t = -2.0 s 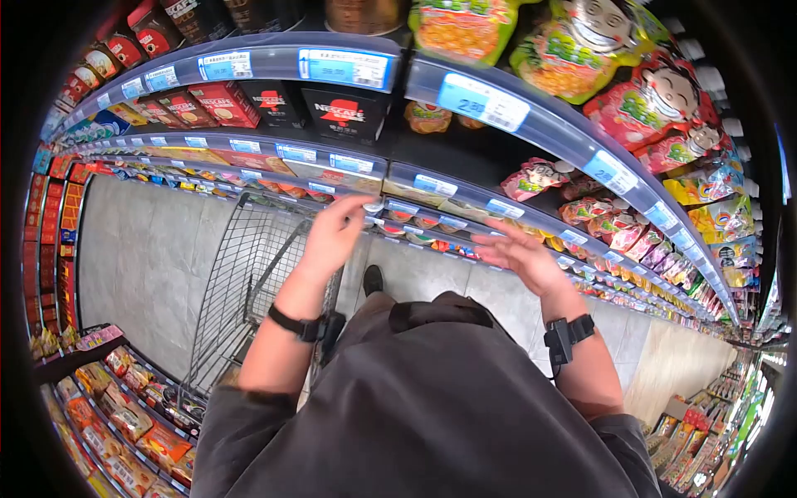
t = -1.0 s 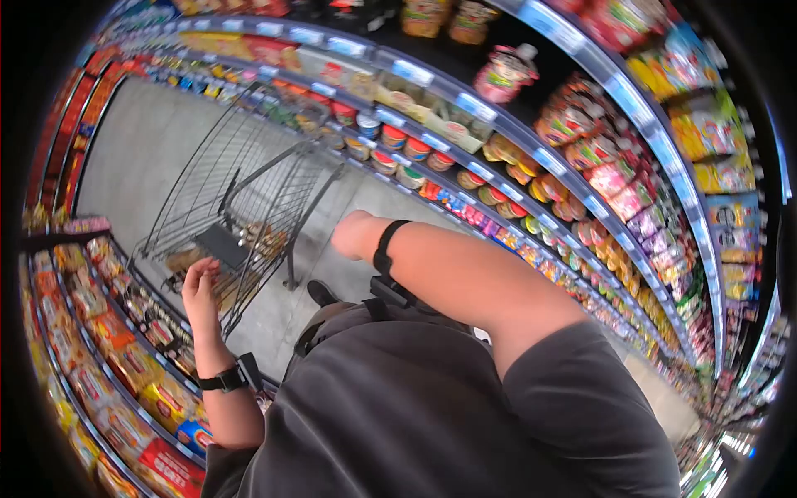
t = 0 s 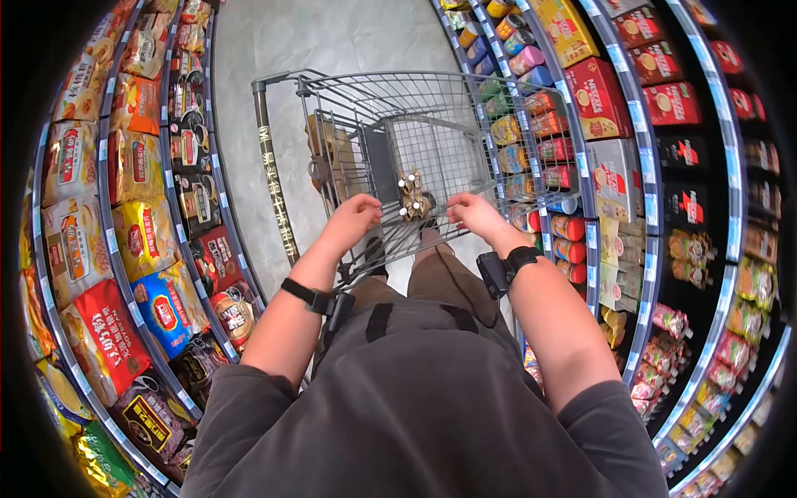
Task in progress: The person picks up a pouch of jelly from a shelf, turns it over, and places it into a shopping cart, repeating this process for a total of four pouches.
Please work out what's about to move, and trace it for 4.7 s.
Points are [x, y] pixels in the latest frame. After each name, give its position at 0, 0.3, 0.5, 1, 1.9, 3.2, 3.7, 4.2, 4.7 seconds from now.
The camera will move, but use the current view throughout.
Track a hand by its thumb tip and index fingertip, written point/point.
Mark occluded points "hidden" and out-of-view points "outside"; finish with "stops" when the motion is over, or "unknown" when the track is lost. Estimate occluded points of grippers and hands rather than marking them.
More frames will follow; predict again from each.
yellow jelly pouch: [420, 207] [420, 207] [420, 207] [416, 207] [394, 186] [633, 339] [648, 335] [681, 308] [674, 289]
left hand: [373, 209]/[380, 207] [401, 200]/[407, 202] [415, 204]/[413, 205] [424, 216]/[418, 212] [380, 194]/[394, 164] [611, 361]/[622, 342] [636, 344]/[646, 331] [672, 302]/[680, 292] [670, 284]/[676, 276]
right hand: [455, 209]/[447, 206] [447, 198]/[445, 202] [438, 189]/[438, 193] [431, 206]/[419, 197] [411, 197]/[410, 176] [616, 367]/[626, 342] [636, 354]/[640, 342] [674, 333]/[680, 315] [672, 299]/[677, 291]

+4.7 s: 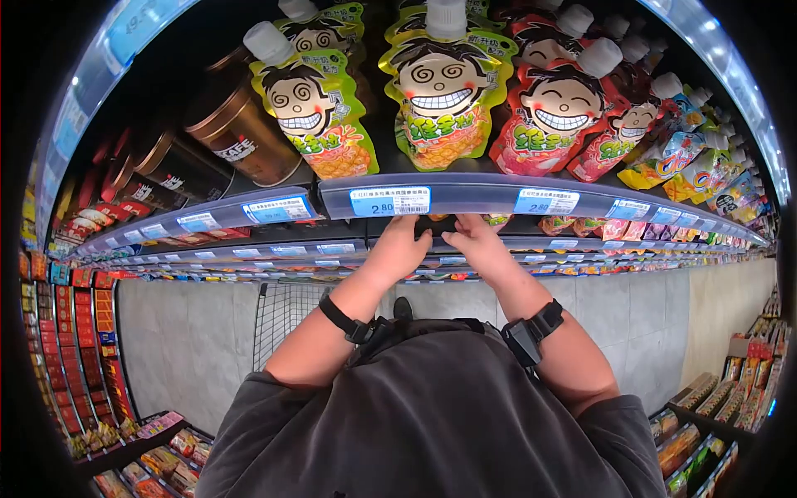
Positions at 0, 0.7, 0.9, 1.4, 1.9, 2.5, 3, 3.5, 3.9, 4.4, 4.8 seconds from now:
yellow jelly pouch: [437, 218] [432, 202] [430, 198] [427, 187] stops
left hand: [426, 232]/[420, 208] [430, 226]/[433, 200] [428, 226]/[430, 201] [383, 267]/[383, 242] [339, 423]/[336, 411] [321, 479]/[315, 470] outside [307, 488]/[303, 481] [325, 439]/[324, 433] [338, 398]/[336, 397] [327, 396]/[326, 392]
right hand: [445, 237]/[446, 205] [437, 217]/[432, 203] [433, 217]/[428, 204] [442, 236]/[442, 200] [489, 307]/[473, 305] [452, 367]/[442, 363] [353, 440]/[347, 437] [328, 436]/[326, 435] [320, 405]/[323, 407] [330, 389]/[331, 382] [334, 389]/[328, 384]

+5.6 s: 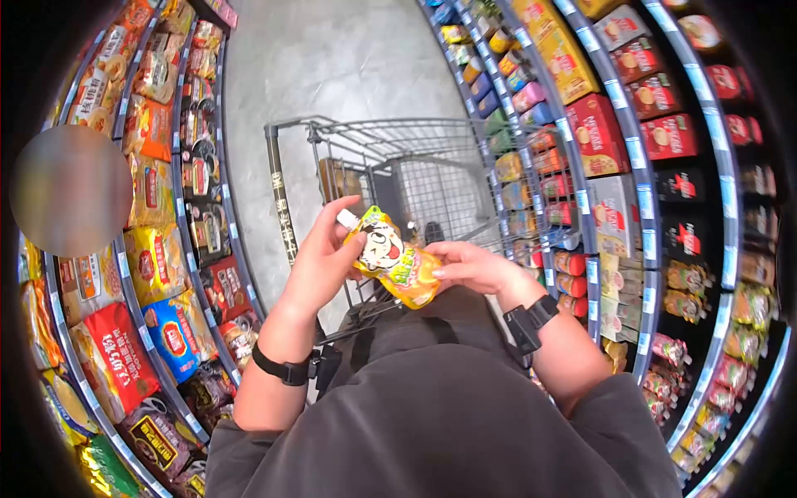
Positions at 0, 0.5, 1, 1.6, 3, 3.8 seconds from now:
yellow jelly pouch: [392, 258] [514, 316] [573, 351] [623, 383] [678, 289] [678, 285]
left hand: [365, 235]/[359, 203] [493, 334]/[510, 287] [552, 368]/[557, 346] [610, 389]/[618, 374] [670, 292]/[682, 272] [665, 287]/[671, 276]
right hand: [433, 269]/[414, 258] [502, 363]/[496, 324] [553, 374]/[558, 354] [608, 395]/[612, 379] [667, 305]/[677, 299] [667, 303]/[673, 295]

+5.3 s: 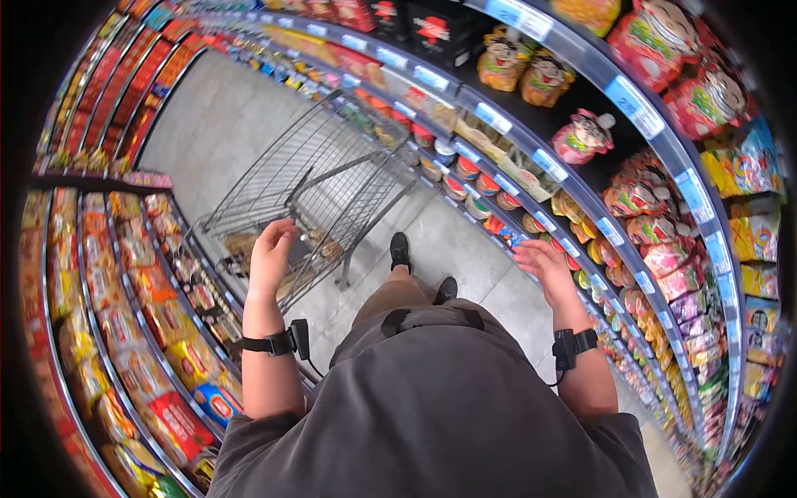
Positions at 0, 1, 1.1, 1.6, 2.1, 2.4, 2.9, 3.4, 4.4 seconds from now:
yellow jelly pouch: hidden hidden hidden hidden [290, 230] [304, 231] [302, 229] [266, 226] [230, 208]
left hand: [287, 235]/[293, 222] [208, 292]/[209, 284] [209, 293]/[210, 284] [231, 277]/[234, 270] [284, 242]/[287, 239] [304, 231]/[303, 236] [301, 224]/[303, 231] [249, 240]/[256, 238] [232, 235]/[239, 216]
right hand: [532, 249]/[523, 244] [355, 236]/[352, 232] [331, 233]/[329, 229] [276, 228]/[275, 229] [304, 224]/[305, 229] [310, 226]/[316, 230] [301, 226]/[308, 228] [277, 211]/[280, 220] [243, 231]/[247, 212]

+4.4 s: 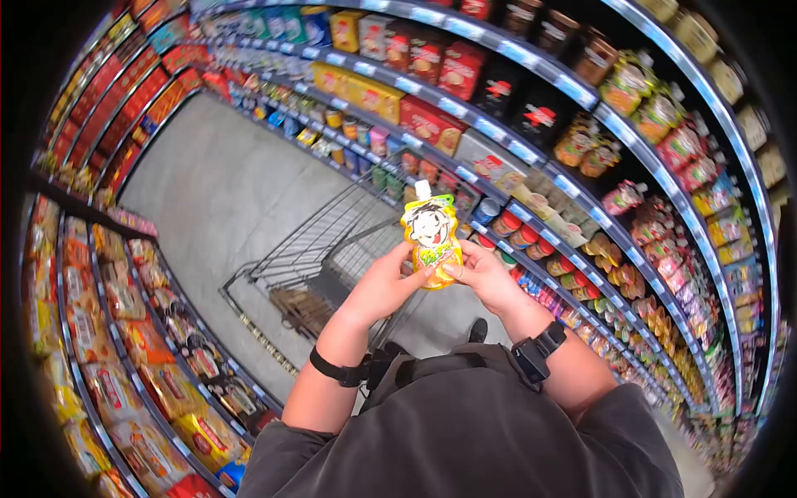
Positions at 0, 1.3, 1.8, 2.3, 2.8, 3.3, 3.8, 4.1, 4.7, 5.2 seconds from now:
yellow jelly pouch: [432, 240] [600, 190] [600, 173] [598, 174] [596, 174] [594, 173] stops
left hand: [429, 270]/[425, 252] [589, 197]/[589, 178] [588, 181]/[593, 159] [590, 184]/[591, 160] [584, 182]/[590, 163] [586, 179]/[590, 160] [528, 198]/[532, 187] [456, 271]/[456, 259] [336, 352]/[335, 338] [303, 361]/[304, 351]
right hand: [445, 266]/[437, 248] [611, 207]/[603, 196] [605, 183]/[609, 176] [606, 178]/[605, 170] [604, 182]/[608, 171] [604, 185]/[606, 176] [618, 226]/[607, 217] [599, 270]/[588, 264] [526, 289]/[513, 283] unknown

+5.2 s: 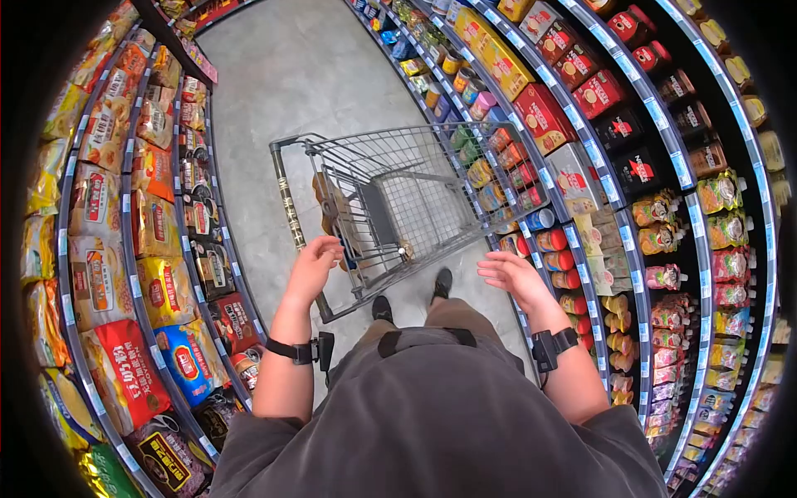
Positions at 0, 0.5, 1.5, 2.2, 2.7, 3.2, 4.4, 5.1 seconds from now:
yellow jelly pouch: [406, 250] [406, 250] [412, 245] [388, 219] [427, 198] [514, 228] [641, 227] [640, 217]
left hand: [332, 250]/[338, 241] [374, 227]/[375, 223] [414, 242]/[416, 243] [372, 180]/[377, 172] [388, 180]/[404, 178] [511, 239]/[516, 222] [641, 237]/[649, 215] [642, 220]/[646, 206]

